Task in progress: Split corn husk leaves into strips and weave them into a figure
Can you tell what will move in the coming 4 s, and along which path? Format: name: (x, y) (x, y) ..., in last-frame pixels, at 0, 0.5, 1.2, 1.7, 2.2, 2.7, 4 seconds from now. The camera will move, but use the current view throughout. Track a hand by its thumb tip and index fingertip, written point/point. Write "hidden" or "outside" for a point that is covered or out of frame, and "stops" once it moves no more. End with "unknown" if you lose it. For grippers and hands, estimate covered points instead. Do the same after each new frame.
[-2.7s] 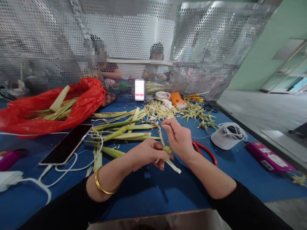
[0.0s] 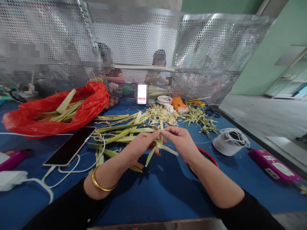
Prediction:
woven corn husk figure: (160, 143) (164, 141) (163, 144) (166, 145) (157, 129) stops
left hand: (164, 132)/(167, 142) (168, 142)/(168, 147) (168, 147)/(165, 153) (170, 150)/(166, 159) (161, 130)/(160, 125) (159, 131)/(157, 125) (159, 130)/(156, 134)
right hand: (162, 131)/(162, 136) (166, 129)/(168, 136) (160, 136)/(160, 140) (163, 133)/(165, 138) (160, 135)/(163, 141) (156, 141)/(161, 148) (161, 139)/(162, 148)

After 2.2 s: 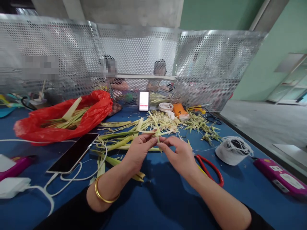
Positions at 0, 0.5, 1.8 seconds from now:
left hand: (162, 138)/(161, 133) (160, 139)/(158, 132) (160, 138)/(157, 142)
right hand: (161, 142)/(164, 149) (157, 148)/(162, 156) (162, 146)/(163, 156)

